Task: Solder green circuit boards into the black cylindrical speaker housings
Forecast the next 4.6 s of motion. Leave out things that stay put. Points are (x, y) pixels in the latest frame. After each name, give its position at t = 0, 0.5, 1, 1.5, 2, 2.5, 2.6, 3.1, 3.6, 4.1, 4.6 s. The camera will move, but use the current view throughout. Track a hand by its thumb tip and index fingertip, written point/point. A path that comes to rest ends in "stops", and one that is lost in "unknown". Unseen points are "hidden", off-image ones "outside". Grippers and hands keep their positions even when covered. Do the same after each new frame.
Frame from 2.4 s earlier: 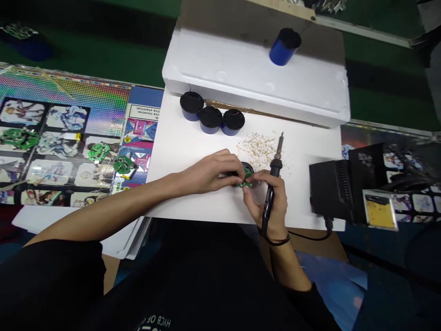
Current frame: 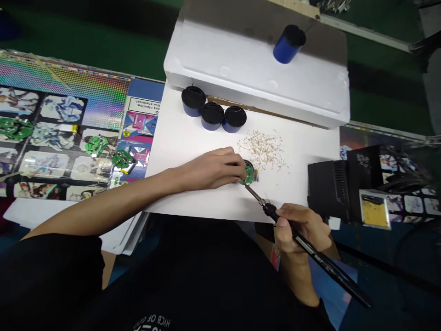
black soldering iron: (298, 239) (299, 239) (320, 217) (320, 204) (294, 178) (285, 179) (285, 178) (288, 183) (290, 180) (291, 180) (293, 185)
black and blue speaker housing: (245, 170) (245, 170) (245, 170) (245, 169) (245, 169) (242, 179) (240, 181) (182, 176) (76, 40) (50, 10) (50, 10)
round green circuit board: (249, 175) (250, 174) (249, 174) (249, 174) (251, 172) (249, 184) (247, 186) (187, 167) (65, 19) outside outside
black and blue speaker housing: (193, 101) (193, 101) (193, 101) (193, 101) (193, 101) (193, 101) (193, 101) (193, 101) (193, 101) (193, 101) (188, 138)
left hand: (242, 180)/(243, 183) (242, 180)/(243, 183) (242, 181)/(243, 182) (242, 180)/(242, 182) (240, 187)/(242, 180) (234, 191)/(237, 190) (232, 194)/(235, 191) (171, 179)/(176, 162) (94, 50)/(73, 44) (160, 67)/(155, 60) (195, 153)/(186, 143)
right hand: (276, 214)/(278, 216) (278, 212)/(279, 215) (320, 209)/(315, 213) (319, 191)/(319, 191) (291, 173)/(291, 167) (278, 174)/(278, 166) (279, 174)/(278, 166) (278, 176)/(280, 166) (285, 174)/(282, 165) (284, 175)/(277, 164) (281, 178)/(275, 170)

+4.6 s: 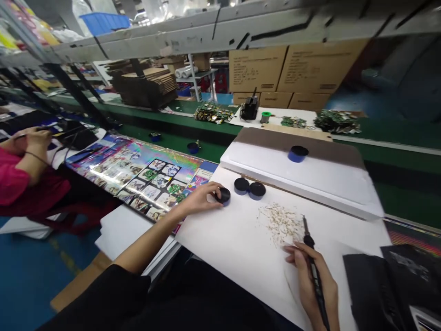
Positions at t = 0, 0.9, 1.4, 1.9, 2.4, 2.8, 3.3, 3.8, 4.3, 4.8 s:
black soldering iron: (313, 267) (314, 265) (295, 258) (285, 250) (290, 253) (317, 252) (302, 253) (276, 241) (283, 234) (279, 234)
black and blue speaker housing: (223, 196) (222, 210) (222, 210) (222, 210) (222, 210) (223, 209) (258, 230) (256, 227) stops
round green circuit board: (183, 196) (182, 179) (256, 232) (255, 230) (259, 233) (283, 230) (275, 235) (257, 228) (255, 225) (254, 226)
left hand: (224, 206)/(220, 198) (187, 179)/(183, 175) (257, 240)/(270, 224) (262, 236)/(252, 220) (252, 239)/(246, 225) (222, 220)/(227, 198) (261, 234)/(263, 232) (254, 224)/(250, 225) (255, 228)/(251, 229) (255, 230)/(253, 230)
right hand: (296, 252)/(294, 244) (294, 250)/(297, 245) (259, 257)/(278, 244) (254, 251)/(270, 234) (259, 256)/(274, 239) (280, 248)/(303, 239) (272, 252)/(286, 238) (258, 246)/(261, 231) (259, 233)/(268, 226) (257, 234)/(264, 227)

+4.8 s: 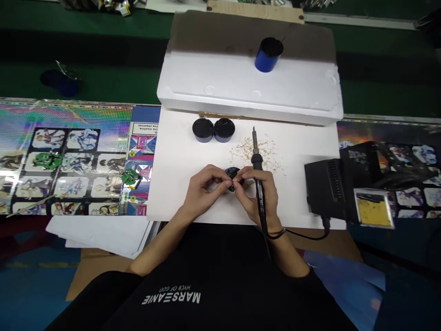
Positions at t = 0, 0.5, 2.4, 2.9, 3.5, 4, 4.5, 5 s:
black soldering iron: (259, 177) (281, 183) hidden (289, 198) (300, 198) (260, 185) (258, 189) (296, 219)
right hand: (235, 184)/(243, 178) (271, 185)/(266, 175) unknown

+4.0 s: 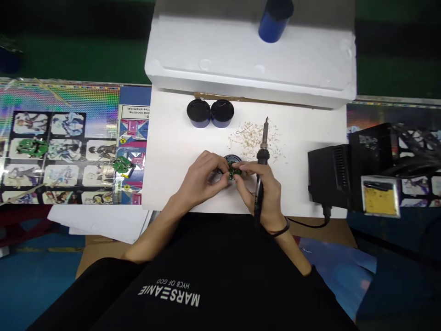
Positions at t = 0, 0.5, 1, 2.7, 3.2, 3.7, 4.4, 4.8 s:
black soldering iron: (260, 172) (258, 177) (297, 208) (284, 221) (315, 214) (311, 180) (277, 172) (281, 173)
black and blue speaker housing: (232, 165) (232, 168) (232, 168) (231, 167) (233, 168) (237, 166) (70, 30) (77, 33)
round green circuit board: (234, 171) (233, 171) (234, 171) (234, 171) (234, 171) (237, 170) outside (77, 6)
left hand: (230, 173)/(227, 176) (228, 178)/(229, 177) (229, 176)/(229, 179) (229, 175)/(229, 179) (228, 176)/(228, 180) (228, 184)/(229, 176) (95, 67)/(74, 63) (108, 63)/(93, 51)
right hand: (238, 176)/(240, 169) (237, 181)/(236, 174) (292, 205)/(297, 182) (266, 208)/(266, 201) (303, 199)/(304, 195) (300, 172)/(305, 164) (268, 167)/(267, 155) (275, 167)/(273, 156)

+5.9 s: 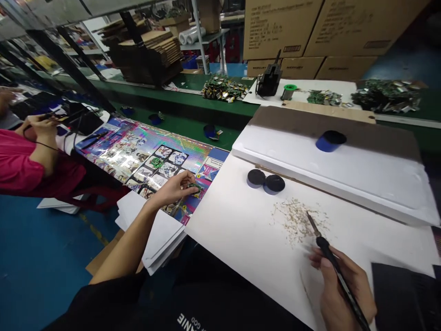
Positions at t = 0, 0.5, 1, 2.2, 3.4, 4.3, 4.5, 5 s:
black soldering iron: (334, 265) (338, 258) (328, 257) (315, 257) (313, 253) (315, 245) (316, 245) (321, 245)
black and blue speaker housing: (256, 178) (256, 178) (256, 178) (268, 226) (280, 231) stops
round green circuit board: (194, 188) (287, 224) (289, 235) (282, 241) (279, 237) stops
left hand: (200, 188)/(195, 184) (296, 226)/(289, 212) (288, 221)/(281, 205) (276, 218)/(271, 216) (279, 232)/(272, 229) (281, 232)/(274, 230) (281, 231)/(274, 229) (280, 227)/(275, 226)
right hand: (323, 255)/(331, 246) (287, 242)/(311, 240) (284, 248)/(303, 241) (279, 252)/(295, 242) (281, 246)/(289, 240) (280, 232)/(295, 232) (281, 231)/(296, 232) (285, 234)/(298, 234)

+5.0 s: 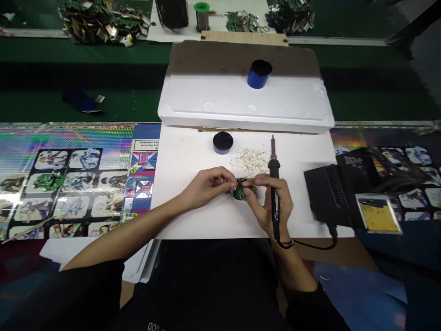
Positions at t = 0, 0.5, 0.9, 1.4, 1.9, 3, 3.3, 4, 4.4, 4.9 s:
black soldering iron: (275, 184) (270, 182) (266, 183) (297, 200) (313, 212) (300, 217) (300, 216) (283, 197) (266, 195) (268, 191)
left hand: (239, 185)/(235, 186) (239, 187)/(238, 188) (238, 187)/(235, 188) (238, 194)/(238, 196) (238, 193)/(238, 196) (236, 193)/(238, 197) (236, 193)/(238, 197) (236, 194)/(238, 196) (240, 194)/(241, 195) (242, 194)/(244, 194)
right hand: (245, 189)/(255, 185) (243, 189)/(248, 183) (240, 189)/(246, 182) (310, 207)/(300, 180) (297, 206)/(294, 200) (279, 212)/(276, 206) (279, 209)/(275, 205) (269, 198)/(267, 187) (248, 202)/(249, 189) (252, 199)/(252, 187)

